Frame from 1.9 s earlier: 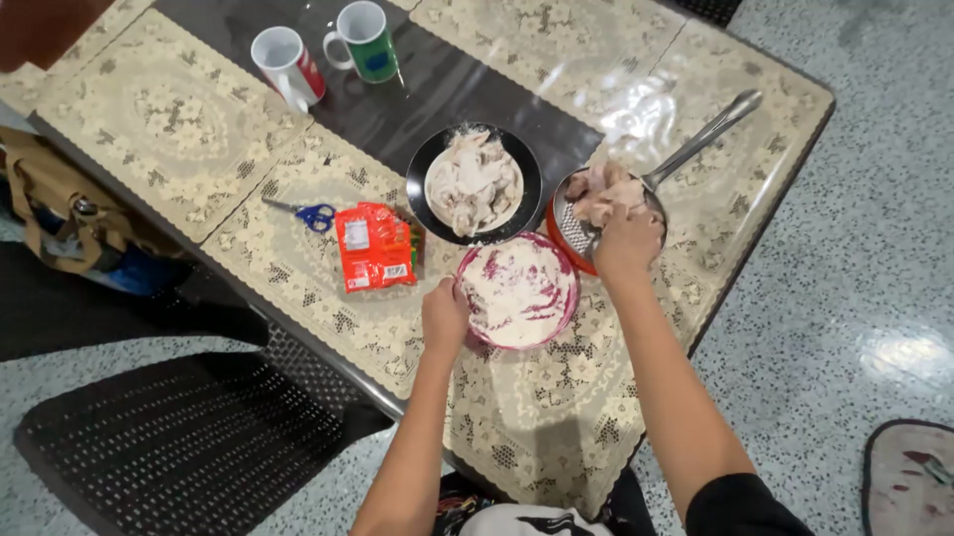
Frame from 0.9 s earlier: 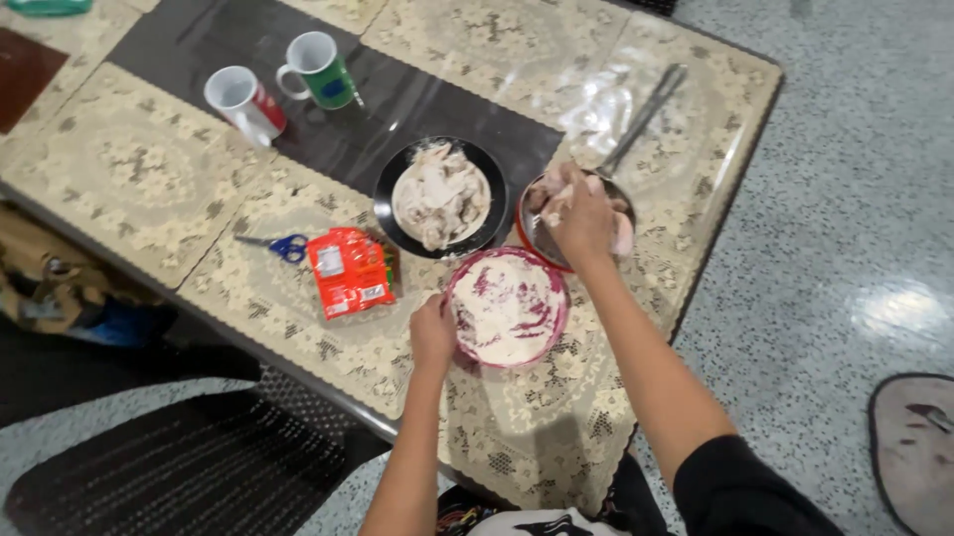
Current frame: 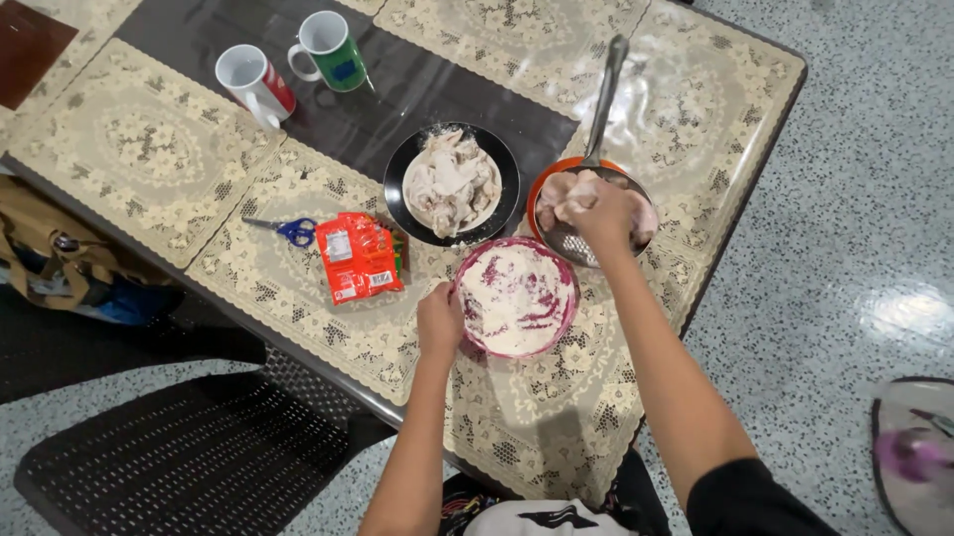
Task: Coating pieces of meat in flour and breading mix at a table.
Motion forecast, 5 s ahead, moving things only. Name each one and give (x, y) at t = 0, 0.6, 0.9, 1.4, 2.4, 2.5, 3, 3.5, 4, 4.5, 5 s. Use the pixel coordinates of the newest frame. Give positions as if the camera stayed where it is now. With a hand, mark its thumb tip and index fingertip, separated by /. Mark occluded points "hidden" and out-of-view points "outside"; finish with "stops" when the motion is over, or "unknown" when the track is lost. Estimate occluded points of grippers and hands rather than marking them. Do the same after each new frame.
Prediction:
raw chicken piece: (578, 195) (505, 278) (497, 265) (493, 276) (498, 280) (498, 280) (496, 283) (496, 292) (498, 310) (491, 274) (494, 271)
right hand: (568, 209)/(576, 196) (515, 285)/(522, 255) (476, 283)/(478, 251) (485, 317)/(468, 305) (501, 348)/(470, 340) (520, 355)/(497, 352) (509, 298)/(496, 271) (504, 274)/(498, 249) (520, 329)/(499, 284) (524, 277)/(519, 246) (506, 308)/(493, 288)

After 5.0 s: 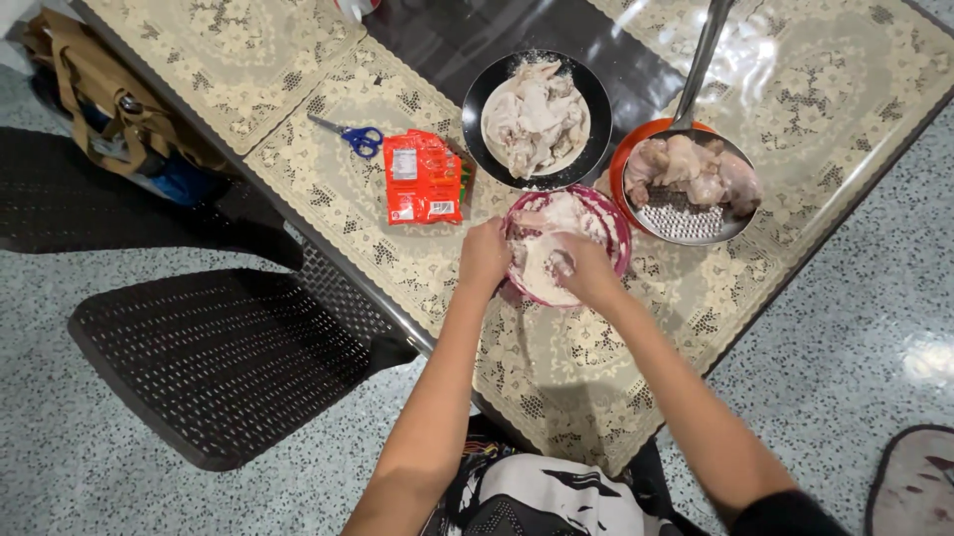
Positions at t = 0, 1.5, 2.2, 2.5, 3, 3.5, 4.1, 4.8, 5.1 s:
right hand: (557, 262)/(549, 238) (602, 232)/(584, 206) (572, 283)/(548, 275) (578, 235)/(539, 215) (559, 229)/(550, 205) (581, 257)/(580, 238) (582, 269)/(553, 254) (566, 227)/(579, 205) (587, 234)/(568, 205)

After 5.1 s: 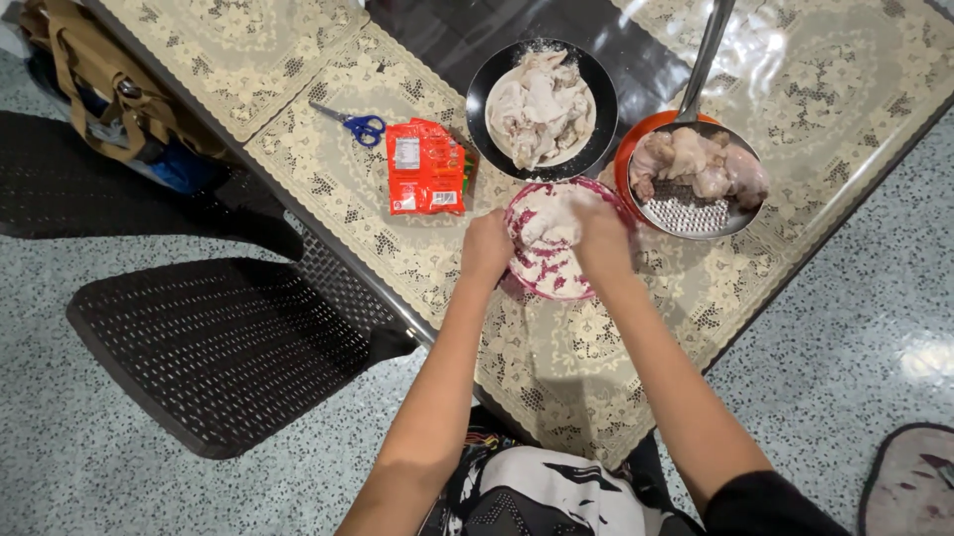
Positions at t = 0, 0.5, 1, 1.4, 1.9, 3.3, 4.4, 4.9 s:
raw chicken piece: (558, 222) (545, 223) (563, 232) (541, 237) (565, 223) (567, 230) (562, 226) (554, 227)
right hand: (591, 231)/(573, 201) (561, 245)/(545, 200) (576, 214)/(588, 196) (534, 248)/(523, 236) (589, 216)/(578, 186) (543, 289)/(518, 266) (579, 233)/(578, 216) (561, 229)/(554, 204)

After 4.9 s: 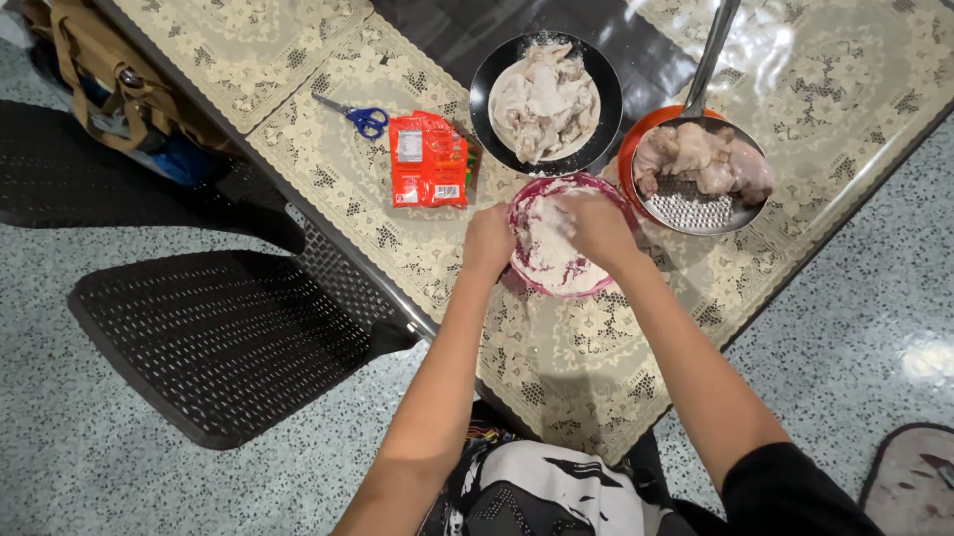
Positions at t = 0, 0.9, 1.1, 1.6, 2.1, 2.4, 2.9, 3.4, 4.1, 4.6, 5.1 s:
raw chicken piece: (558, 220) (565, 232) (561, 243) (559, 215) (560, 216) (547, 208) (544, 205) (548, 214) (551, 224) (559, 221) (566, 233)
right hand: (564, 223)/(558, 197) (569, 245)/(571, 219) (573, 269)/(551, 248) (555, 229)/(567, 210) (595, 268)/(594, 255) (542, 247)/(531, 226) (569, 263)/(552, 255) (571, 228)/(560, 201) (542, 235)/(532, 208) (555, 213)/(562, 204) (577, 254)/(571, 216)

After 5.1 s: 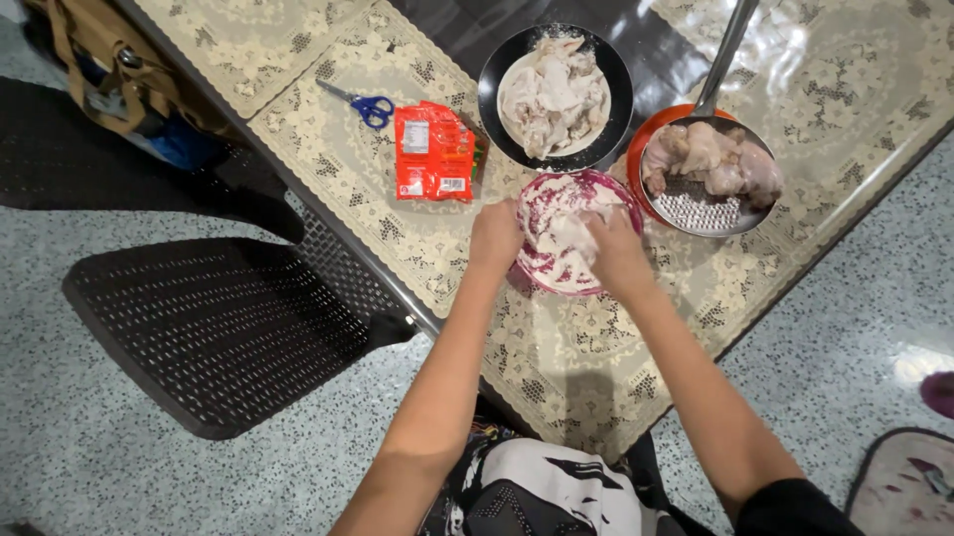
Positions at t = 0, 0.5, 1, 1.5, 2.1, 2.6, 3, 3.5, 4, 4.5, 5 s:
raw chicken piece: (572, 231) (576, 222) (550, 227) (576, 231) (550, 232) (574, 229) (570, 233) (570, 219) (571, 221) (546, 230) (578, 215)
right hand: (583, 252)/(578, 214) (587, 231)/(584, 212) (536, 249)/(541, 210) (586, 261)/(588, 201) (534, 256)/(535, 219) (577, 245)/(581, 219) (560, 242)/(563, 221) (582, 219)/(578, 200) (564, 221)/(568, 210) (533, 234)/(525, 223) (588, 220)/(599, 187)

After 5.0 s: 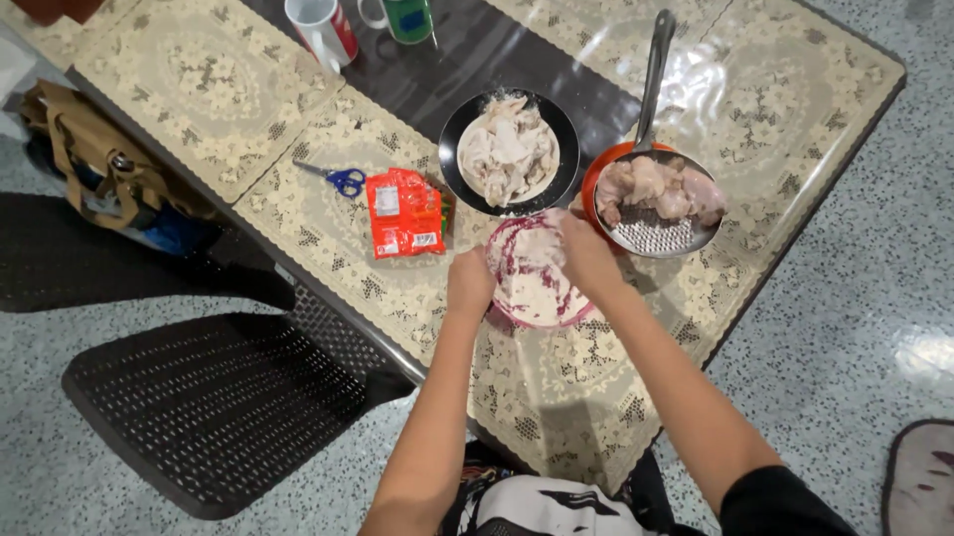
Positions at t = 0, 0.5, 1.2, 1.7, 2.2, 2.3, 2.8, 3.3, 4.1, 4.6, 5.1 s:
raw chicken piece: (544, 250) (529, 281) (520, 272) (533, 213) (518, 142) (520, 139) (535, 148) stops
red breading mix packet: (405, 214) (405, 214) (405, 214) (405, 214) (405, 214) (405, 214) (405, 214) (405, 214) (399, 217) (399, 217) (458, 234)
left hand: (481, 264)/(484, 259) (480, 265)/(484, 260) (482, 266)/(485, 260) (484, 249)/(481, 253) (486, 221)/(485, 220) (485, 220)/(483, 222) (452, 213)/(450, 212) (384, 227)/(384, 223) (407, 242)/(372, 242) (387, 241)/(369, 228) (436, 247)/(432, 235)
right hand: (556, 253)/(561, 222) (531, 292)/(530, 270) (536, 267)/(515, 260) (542, 217)/(541, 205) (526, 153)/(541, 137) (523, 152)/(537, 137) (494, 204)/(510, 183) (461, 214)/(466, 204) (456, 222)/(458, 212) (487, 226)/(489, 213) (532, 217)/(535, 201)

